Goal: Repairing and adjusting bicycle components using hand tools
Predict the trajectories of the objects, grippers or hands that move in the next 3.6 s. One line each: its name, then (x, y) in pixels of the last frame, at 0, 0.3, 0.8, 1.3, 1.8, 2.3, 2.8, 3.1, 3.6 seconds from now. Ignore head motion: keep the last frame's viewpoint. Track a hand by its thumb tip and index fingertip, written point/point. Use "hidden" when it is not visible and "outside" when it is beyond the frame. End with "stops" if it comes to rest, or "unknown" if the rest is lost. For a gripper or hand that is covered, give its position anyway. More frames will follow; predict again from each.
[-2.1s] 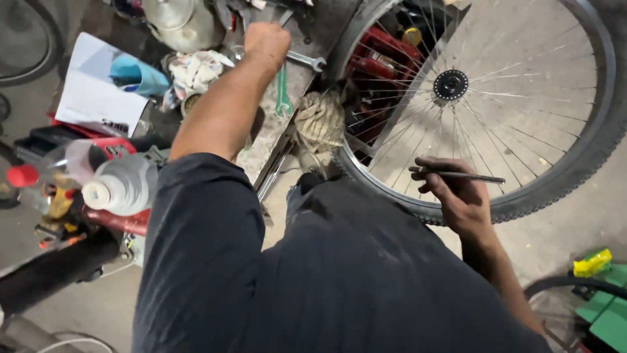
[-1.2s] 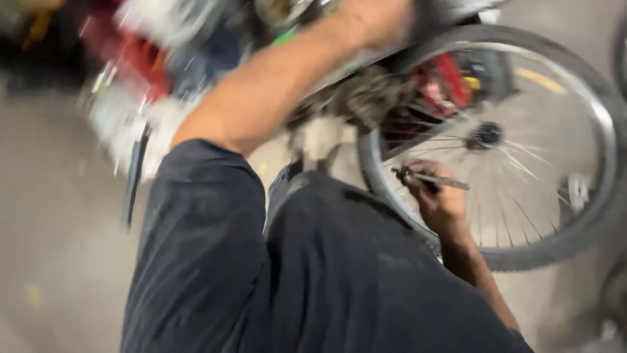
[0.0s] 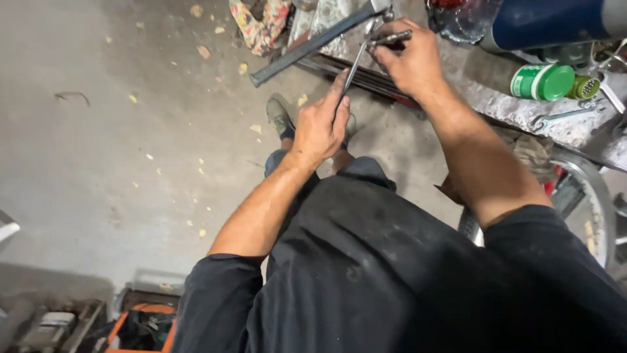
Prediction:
silver open-ended wrench: (354, 67) (356, 62) (357, 71) (347, 60) (354, 61) (342, 56) (358, 64) (361, 61) (346, 60)
left hand: (345, 101)/(344, 70) (347, 105)/(343, 74) (349, 108)/(343, 79) (344, 93)/(343, 70) (349, 94)/(346, 71) (344, 74)/(343, 56) (350, 106)/(346, 77) (351, 104)/(347, 76) (344, 101)/(337, 73)

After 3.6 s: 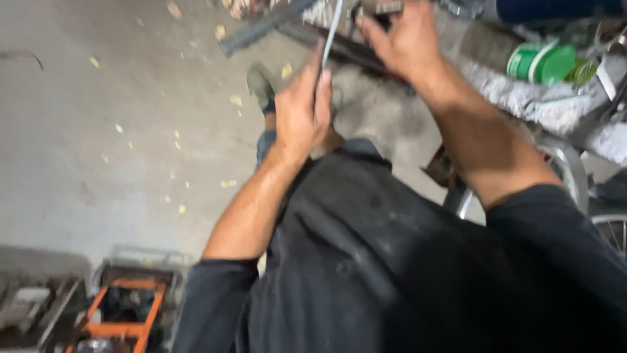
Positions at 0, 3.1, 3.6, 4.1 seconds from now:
silver open-ended wrench: (331, 34) (335, 38) (328, 40) (375, 3)
left hand: (328, 82)/(320, 49) (326, 88)/(321, 58) (357, 55)/(338, 34) (394, 16)/outside

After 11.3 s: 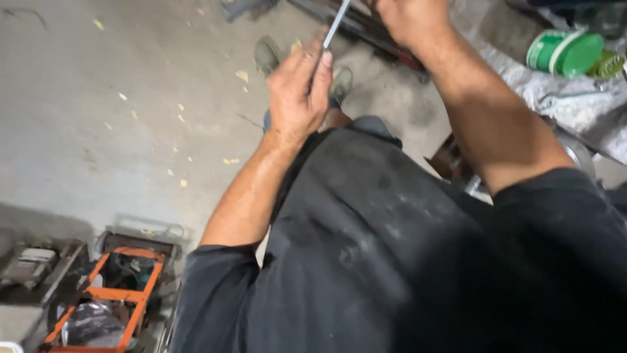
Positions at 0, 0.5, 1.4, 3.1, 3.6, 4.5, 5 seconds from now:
steel bicycle axle with cone nut: hidden (375, 9) (419, 17) hidden hidden (422, 21) (444, 57)
silver open-ended wrench: (336, 24) (309, 27) (351, 4) (326, 11) (334, 9) (353, 14) (375, 18)
left hand: (326, 61)/(325, 36) (329, 52)/(319, 39) (361, 33)/(366, 26) (317, 53)/(313, 27) (322, 53)/(318, 23) (360, 58)/(365, 52) (361, 67)/(374, 87)

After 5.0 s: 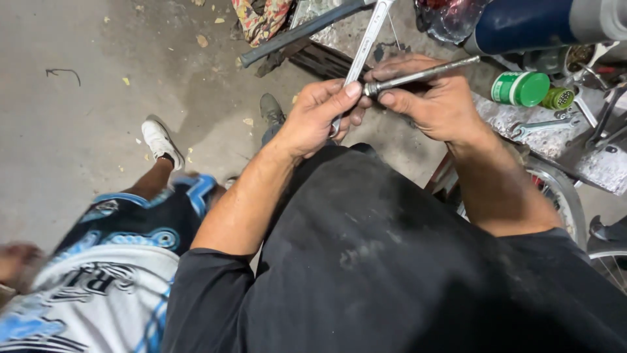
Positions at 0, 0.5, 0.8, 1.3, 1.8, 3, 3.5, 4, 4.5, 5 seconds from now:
steel bicycle axle with cone nut: (419, 76) (376, 21) (365, 32) hidden hidden (410, 76) (367, 34) (376, 36) (386, 39) (400, 44)
silver open-ended wrench: (364, 51) (340, 47) (339, 51) (329, 53) (325, 50) (352, 48) (340, 55) (344, 57) (330, 45) (344, 37)
left hand: (356, 86)/(368, 104) (331, 89)/(328, 61) (329, 92)/(327, 64) (326, 86)/(322, 59) (323, 83)/(317, 59) (357, 82)/(361, 83) (332, 91)/(329, 68) (332, 93)/(329, 67) (325, 88)/(322, 65) (354, 84)/(353, 74)
right hand: (381, 99)/(379, 76) (361, 29)/(362, 22) (357, 33)/(368, 36) unknown

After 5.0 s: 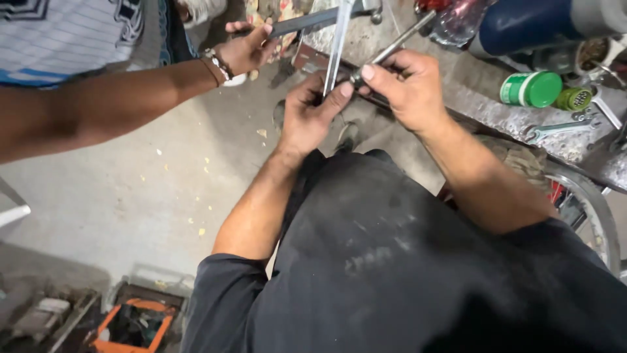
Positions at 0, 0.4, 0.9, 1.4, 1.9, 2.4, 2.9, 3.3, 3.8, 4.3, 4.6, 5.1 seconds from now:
steel bicycle axle with cone nut: (392, 49) (420, 67) (468, 107) (566, 225) (580, 307) (522, 283) (542, 289) (522, 284) (523, 288) (490, 268) (479, 259) (459, 241)
silver open-ended wrench: (337, 45) (371, 35) (424, 17) (480, 217) (520, 286) (505, 294) (464, 241) (514, 269) (515, 277) (494, 239) (478, 230) (459, 197)
left hand: (348, 88)/(348, 80) (359, 91)/(345, 110) (396, 72)/(397, 86) (481, 236)/(453, 229) (521, 298)/(479, 300) (508, 300)/(464, 312) (471, 264)/(446, 257) (523, 293)/(522, 280) (527, 298)/(516, 289) (496, 282)/(492, 268) (479, 266)/(479, 262) (465, 238)/(459, 233)
right hand: (363, 70)/(369, 76) (459, 84)/(506, 18) (469, 129)/(452, 125) (567, 236)/(545, 216) (573, 330)/(575, 275) (514, 302)/(511, 268) (546, 296)/(535, 270) (509, 290)/(513, 268) (507, 291)/(510, 272) (481, 272)/(493, 260) (476, 264)/(487, 256) (447, 246)/(468, 236)

